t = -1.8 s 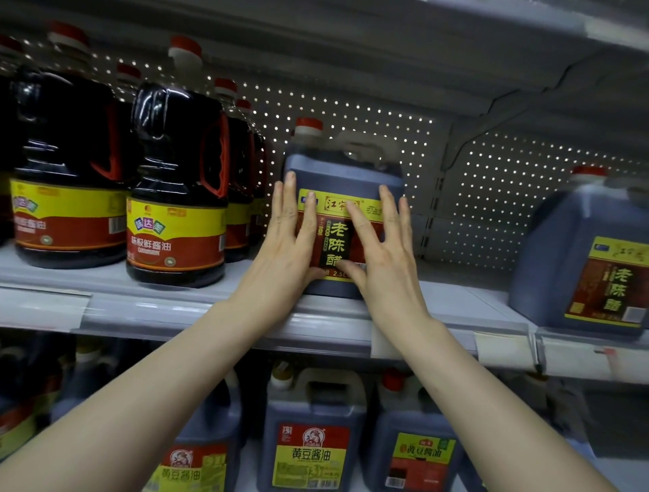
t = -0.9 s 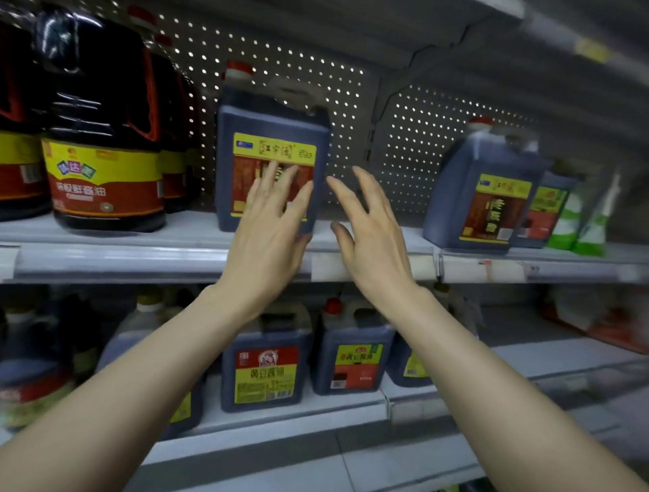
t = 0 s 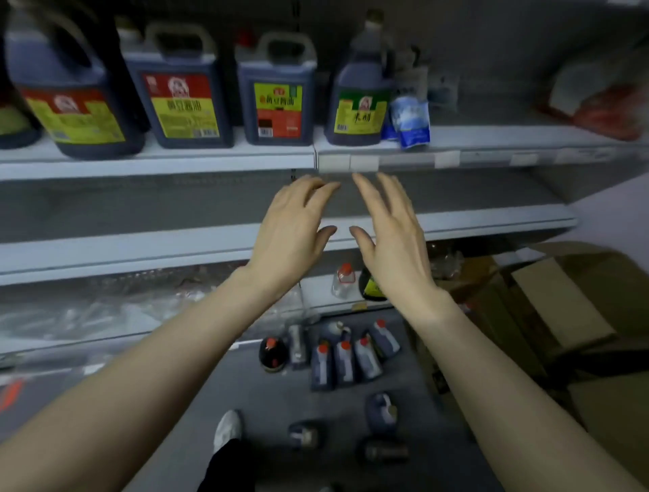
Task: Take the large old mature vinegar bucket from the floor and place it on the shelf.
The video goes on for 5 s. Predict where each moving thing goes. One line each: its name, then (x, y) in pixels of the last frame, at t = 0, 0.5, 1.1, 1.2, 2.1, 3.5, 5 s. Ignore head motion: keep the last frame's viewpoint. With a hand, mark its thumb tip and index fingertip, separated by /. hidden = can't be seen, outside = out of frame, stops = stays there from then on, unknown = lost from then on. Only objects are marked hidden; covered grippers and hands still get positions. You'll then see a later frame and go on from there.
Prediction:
gold-capped soybean soy sauce jug with yellow and red label: (304, 436) (304, 436) (304, 436) (304, 436) (303, 446) (305, 432) (279, 428)
left hand: (330, 229)/(330, 184) (303, 353)/(308, 321) (287, 430)/(293, 401) (287, 437)/(291, 406) (291, 459)/(296, 433) (300, 443)/(294, 416) (276, 451)/(263, 426)
right hand: (357, 226)/(359, 173) (342, 355)/(347, 316) (319, 439)/(328, 404) (318, 444)/(326, 409) (309, 466)/(314, 437) (306, 438)/(311, 435) (289, 439)/(286, 408)

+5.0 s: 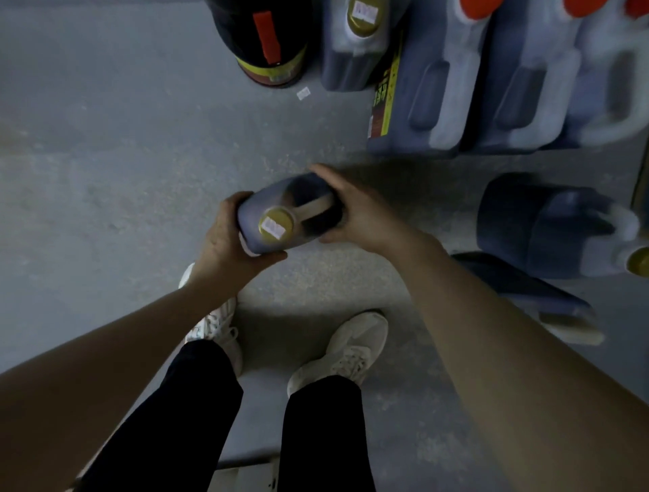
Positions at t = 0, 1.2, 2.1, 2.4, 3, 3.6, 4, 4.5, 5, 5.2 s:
gold-capped soybean soy sauce jug with yellow and red label: (290, 213) (334, 258) hidden hidden hidden hidden hidden hidden hidden hidden
left hand: (283, 258)/(251, 199) (333, 243)/(320, 234) unknown
right hand: (317, 241)/(311, 165) (357, 238)/(348, 236) unknown

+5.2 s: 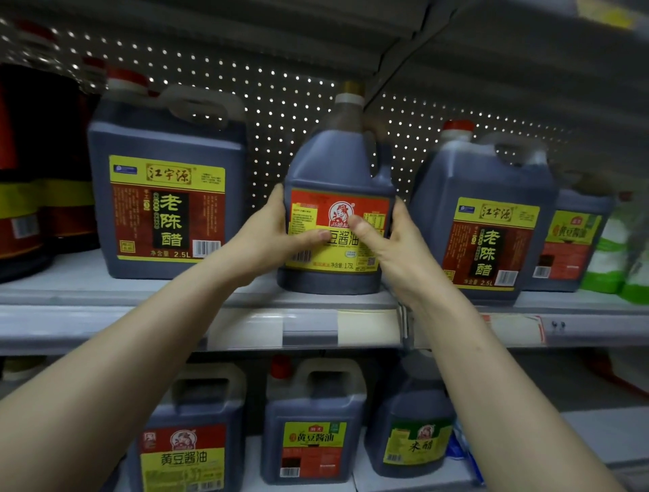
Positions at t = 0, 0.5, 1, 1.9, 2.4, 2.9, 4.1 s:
gold-capped soybean soy sauce jug with yellow and red label: (337, 198) (336, 197) (335, 216) stops
left hand: (329, 236)/(311, 196) (317, 243)/(304, 203) (327, 395)/(328, 343) outside outside outside outside
right hand: (347, 215)/(368, 193) (350, 236)/(367, 204) (391, 368)/(389, 320) outside outside outside outside

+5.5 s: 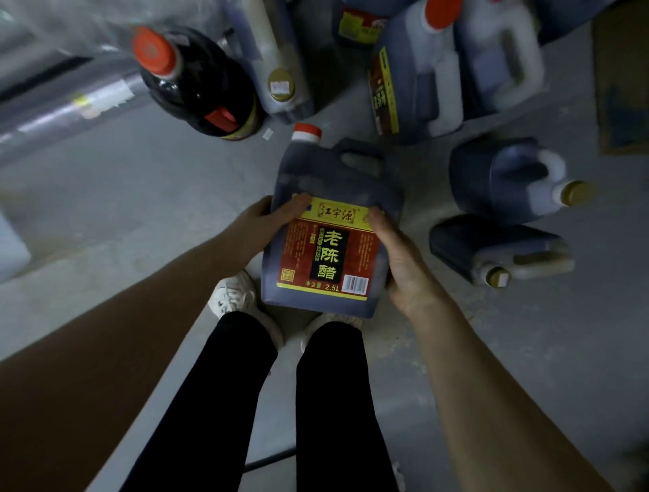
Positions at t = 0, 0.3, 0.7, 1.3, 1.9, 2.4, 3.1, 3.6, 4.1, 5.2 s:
large red-capped mature vinegar jug: (331, 228) (349, 250) hidden hidden hidden hidden hidden hidden hidden hidden
left hand: (309, 203)/(307, 208) (311, 181)/(300, 202) unknown
right hand: (363, 214)/(353, 217) (401, 210)/(378, 218) unknown

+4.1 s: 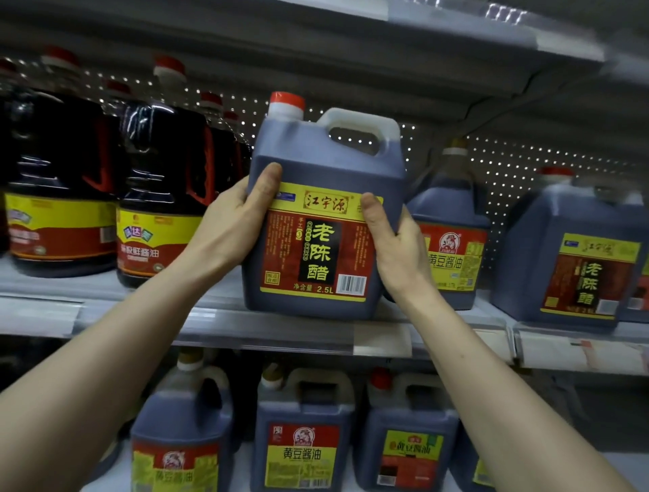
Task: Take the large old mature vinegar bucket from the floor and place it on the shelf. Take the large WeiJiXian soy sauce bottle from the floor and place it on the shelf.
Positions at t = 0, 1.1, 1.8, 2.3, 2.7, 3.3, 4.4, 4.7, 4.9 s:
left hand: (275, 162)/(288, 197) (276, 163)/(285, 186) (299, 282)/(301, 219) (291, 280)/(301, 221) (279, 272)/(305, 219) (291, 267)/(296, 225) outside outside outside
right hand: (366, 199)/(362, 200) (362, 191)/(362, 203) (328, 278)/(345, 221) (327, 276)/(342, 218) (326, 272)/(336, 216) (333, 264)/(336, 231) outside outside outside

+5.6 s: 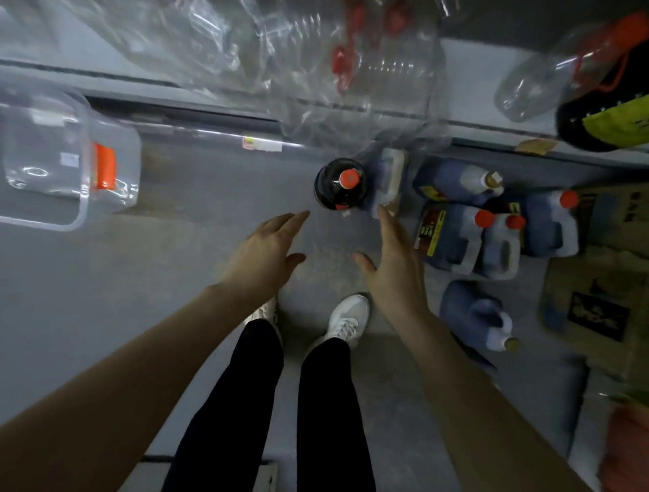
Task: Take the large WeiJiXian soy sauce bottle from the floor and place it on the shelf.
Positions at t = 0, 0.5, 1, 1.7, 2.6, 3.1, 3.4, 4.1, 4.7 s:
dark WeiJiXian soy sauce bottle with red cap and handle: (341, 185) (341, 186) (329, 198) (313, 212) (316, 219) (324, 238) (325, 235) hidden hidden
left hand: (302, 254)/(305, 206) (320, 212)/(318, 170) (312, 222)/(308, 181) (312, 244)/(305, 198) (326, 226)/(318, 211) (322, 234)/(321, 232) (316, 222)/(315, 219) unknown
right hand: (355, 254)/(383, 206) (329, 193)/(361, 168) (321, 198)/(336, 176) (310, 214)/(328, 197) (322, 214)/(332, 203) (332, 215)/(342, 203) (332, 227)/(346, 192) unknown

